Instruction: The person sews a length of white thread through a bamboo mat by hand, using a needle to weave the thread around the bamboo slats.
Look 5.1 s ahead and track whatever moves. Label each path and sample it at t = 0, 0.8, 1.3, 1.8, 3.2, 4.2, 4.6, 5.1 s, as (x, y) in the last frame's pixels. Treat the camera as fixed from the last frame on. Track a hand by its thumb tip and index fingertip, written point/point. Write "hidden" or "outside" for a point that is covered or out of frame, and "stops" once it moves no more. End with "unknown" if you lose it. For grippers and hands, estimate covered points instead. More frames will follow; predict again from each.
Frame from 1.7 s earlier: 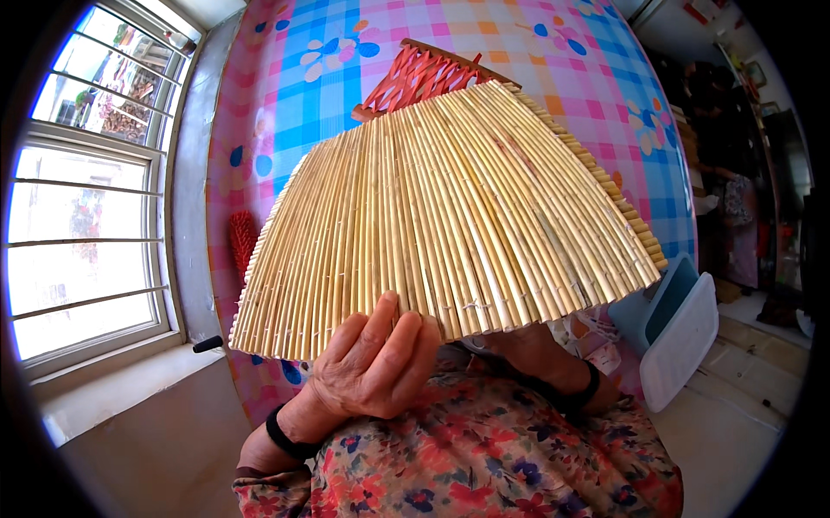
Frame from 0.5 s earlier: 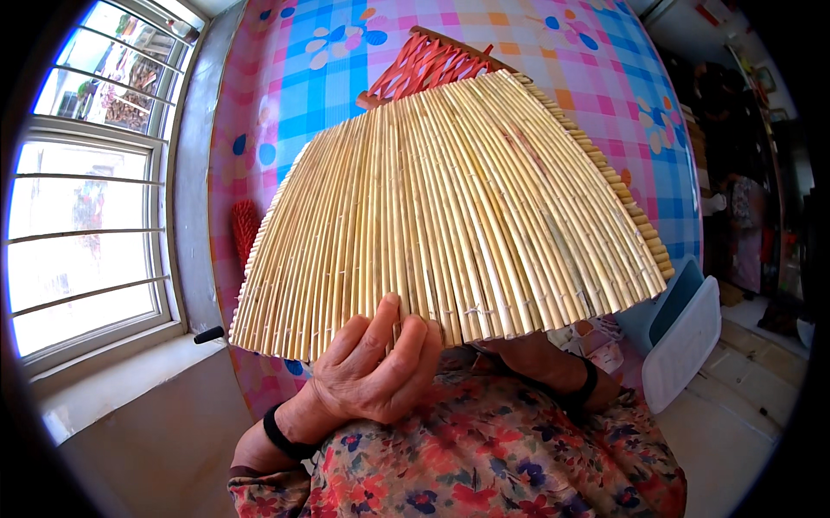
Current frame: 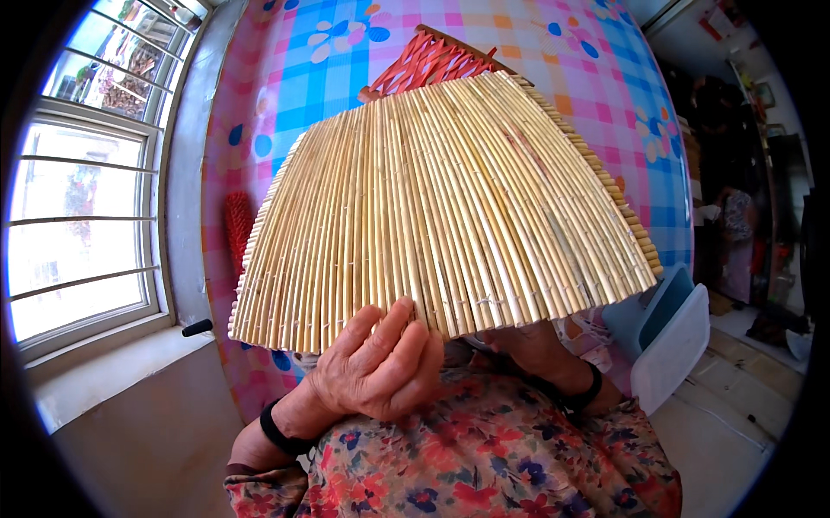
bamboo slat mat: (434, 211) (435, 201) (431, 196) (431, 188) (412, 170) (358, 185) stops
white thread with needle: hidden hidden (478, 335) (479, 328) (477, 320) (442, 326) (446, 324) (376, 242)
left hand: (423, 346)/(434, 336) (424, 325)/(435, 309) (417, 319)/(430, 302) (419, 312)/(432, 288) (413, 292)/(424, 264) (383, 308)/(389, 290) (388, 303)/(395, 288) (391, 301)/(399, 288)
right hand: (478, 335)/(475, 326) (466, 316)/(461, 320) (456, 309)/(450, 300) (458, 294)/(453, 291) (481, 302)/(473, 281) (384, 275)/(384, 266) (389, 269)/(391, 262) (380, 223)/(386, 224)

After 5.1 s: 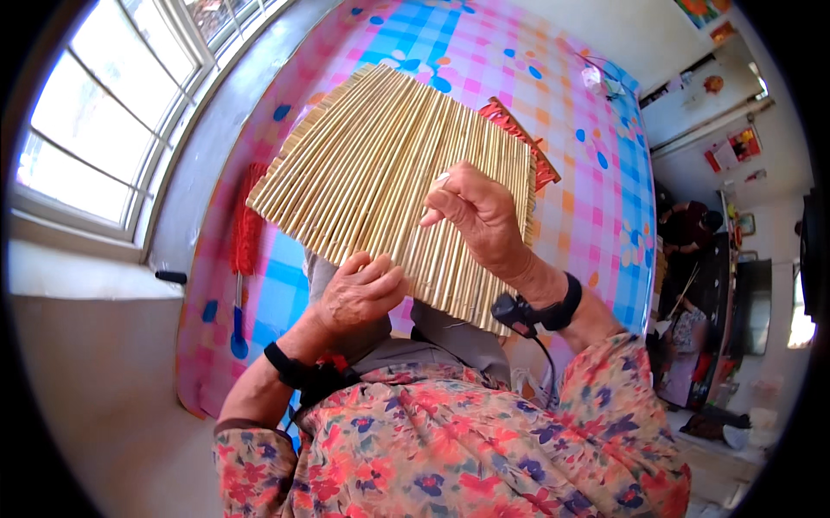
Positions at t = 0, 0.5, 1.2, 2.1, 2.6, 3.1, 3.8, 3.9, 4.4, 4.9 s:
bamboo slat mat: (399, 184) (412, 191) (422, 187) (421, 186) (415, 187) (409, 187) (404, 185) (402, 184) (411, 184) (422, 188)
white thread with needle: (421, 227) (489, 209) (432, 256) (425, 261) (427, 263) (429, 265) (429, 262) (425, 258) (425, 245) (457, 229)
left hand: (390, 297)/(405, 285) (392, 291)/(410, 273) (373, 299)/(381, 284) (412, 272)/(415, 260) (413, 277)/(414, 287) (418, 278)/(416, 286) (421, 282)/(421, 282) (423, 285)/(421, 284) (415, 270)/(411, 278) (438, 288)/(436, 291)
right hand: (434, 211)/(433, 217) (595, 77)/(573, 79) (450, 241)/(443, 249) (439, 270)/(437, 262) (440, 265)/(433, 260) (442, 265)/(435, 261) (444, 265)/(445, 263) (438, 267)/(444, 264) (440, 257)/(429, 232) (491, 278)/(495, 251)

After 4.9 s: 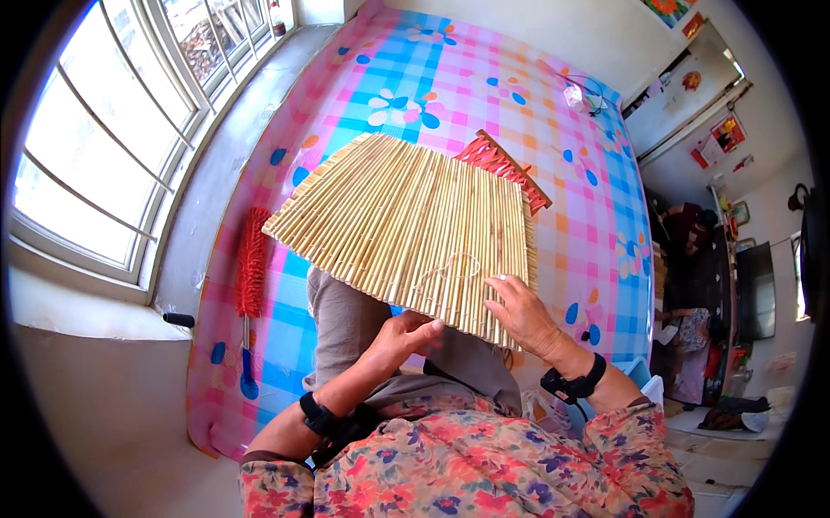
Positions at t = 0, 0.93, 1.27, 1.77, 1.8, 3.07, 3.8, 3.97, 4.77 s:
bamboo slat mat: (415, 227) (578, 86) (539, 222) (504, 268) (503, 267) (518, 272) stops
white thread with needle: (451, 263) hidden hidden (478, 371) (476, 371) (477, 377) (488, 373) (489, 372) (498, 374)
left hand: (438, 320)/(437, 323) (475, 223)/(464, 197) (486, 317)/(501, 283) (455, 339)/(470, 314) (455, 340)/(471, 316) (476, 344)/(494, 315) (476, 349)/(495, 316) (475, 345)/(494, 313) (479, 352)/(498, 320)
right hand: (488, 306)/(489, 280) (583, 121)/(562, 101) (550, 236)/(540, 210) (517, 320)/(515, 294) (515, 323)/(515, 297) (487, 353)/(484, 350) (500, 344)/(498, 339) (507, 343)/(501, 340) (513, 364)/(505, 353)

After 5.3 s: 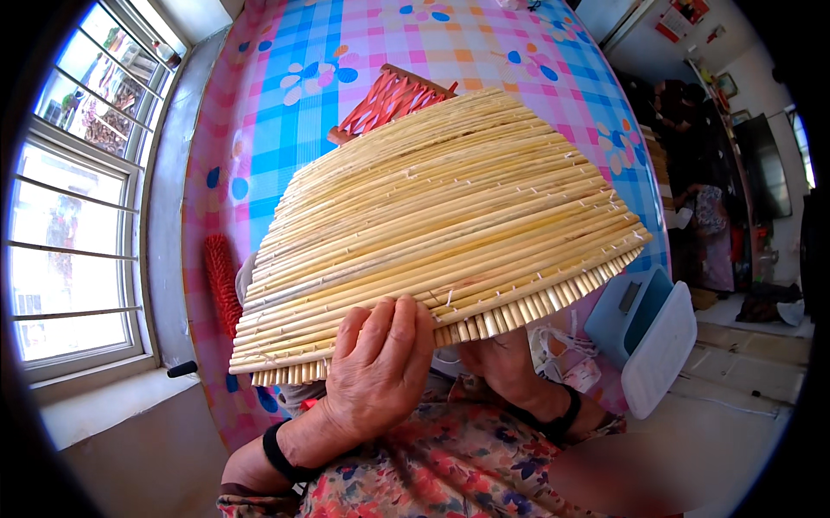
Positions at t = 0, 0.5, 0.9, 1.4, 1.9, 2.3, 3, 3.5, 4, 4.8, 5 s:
bamboo slat mat: (438, 231) (437, 226) (436, 227) (436, 214) (441, 215) (449, 189) (466, 154) (456, 163) (441, 172) (441, 187) (436, 188)
white thread with needle: (449, 359) (447, 353) (443, 355) (444, 350) (445, 350) (452, 326) hidden hidden hidden hidden hidden
left hand: (412, 351)/(419, 311) (411, 346)/(419, 309) (403, 340)/(416, 304) (408, 328)/(417, 291) (406, 324)/(415, 286) (413, 278)/(404, 249) (378, 224)/(380, 203) (393, 243)/(385, 215) (399, 263)/(391, 230) (405, 284)/(400, 255) (401, 289)/(396, 262)
right hand: (459, 327)/(449, 313) (459, 324)/(455, 307) (455, 329)/(449, 317) (448, 311)/(444, 295) (450, 310)/(442, 297) (437, 271)/(425, 265) (430, 232)/(410, 217) (427, 241)/(410, 234) (429, 268)/(414, 266) (435, 280)/(423, 266) (433, 287)/(425, 277)

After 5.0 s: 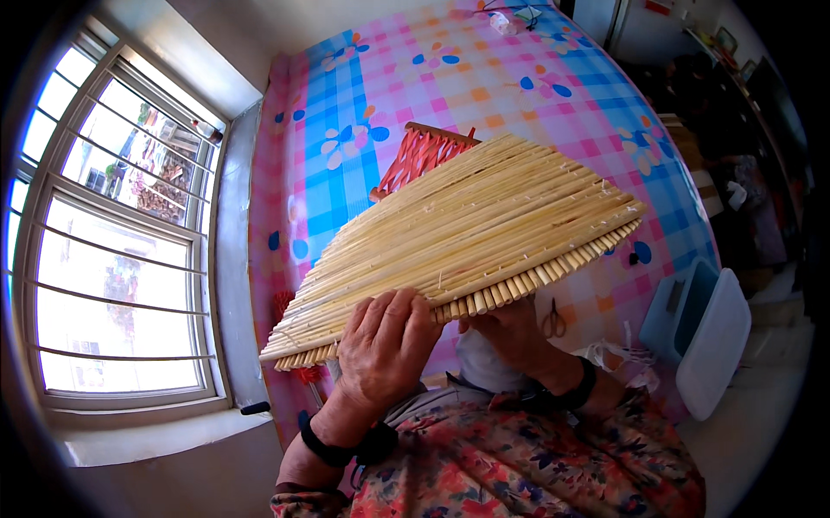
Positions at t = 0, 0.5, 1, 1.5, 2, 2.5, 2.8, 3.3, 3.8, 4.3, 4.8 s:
bamboo slat mat: (451, 236) (449, 251) (451, 263) (450, 261) (443, 258) (416, 264) (405, 266) (387, 272) (386, 272) (395, 264) (393, 264)
white thread with needle: hidden hidden hidden hidden hidden (494, 355) (464, 361) (454, 360) (394, 310) (429, 266) (459, 273)
left hand: (432, 321)/(422, 299) (435, 339)/(429, 324) (432, 353)/(425, 337) (435, 356)/(426, 338) (429, 347)/(432, 332) (421, 354)/(422, 337) (418, 357)/(419, 338) (414, 360)/(413, 340) (415, 358)/(417, 337) (413, 358)/(417, 336) (405, 361)/(413, 340)
right hand: (462, 317)/(456, 309) (475, 344)/(473, 333) (480, 372)/(479, 362) (467, 358)/(467, 338) (469, 340)/(459, 334) (498, 386)/(486, 364) (431, 337)/(432, 326) (415, 330)/(413, 327) (376, 257)/(378, 272) (382, 154)/(386, 150) (437, 322)/(439, 312)

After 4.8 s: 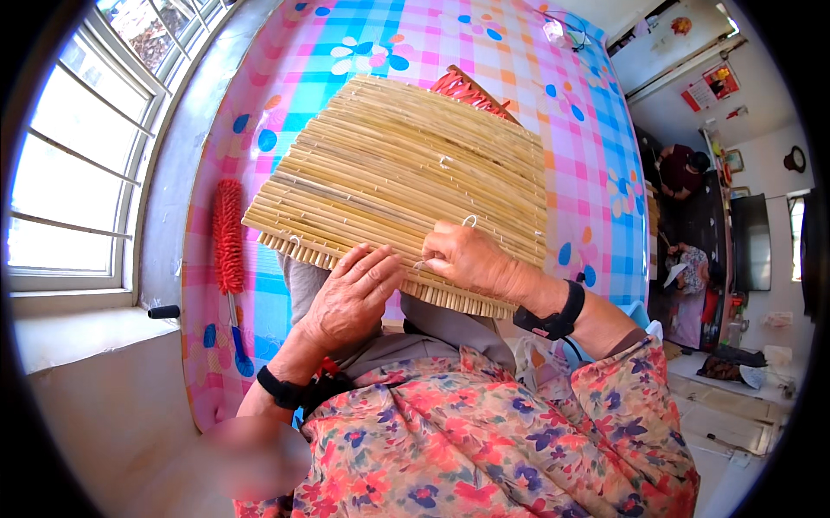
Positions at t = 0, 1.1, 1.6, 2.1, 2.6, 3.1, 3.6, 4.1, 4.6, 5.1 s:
bamboo slat mat: (409, 185) (412, 184) (412, 181) (413, 186) (408, 184) (413, 187) (465, 149) (569, 46) (570, 56) (483, 49)
white thread with needle: (467, 223) (400, 254) (409, 225) (455, 217) (453, 217) (453, 214) (509, 166) hidden hidden hidden
left hand: (381, 295)/(401, 274) (388, 304)/(415, 287) (385, 301)/(411, 279) (381, 297)/(401, 276) (380, 301)/(401, 276) (367, 271)/(381, 240) (422, 182)/(448, 158) (444, 168)/(458, 152) (449, 212)/(465, 203) (580, 129)/(574, 116)
right hand: (428, 263)/(432, 254) (398, 228)/(399, 251) (428, 191)/(431, 193) (424, 271)/(427, 265) (421, 268)/(425, 265) (460, 278)/(461, 267) (522, 208)/(524, 181) (667, 132)/(668, 113) (668, 141)/(670, 121) (592, 174)/(606, 139)

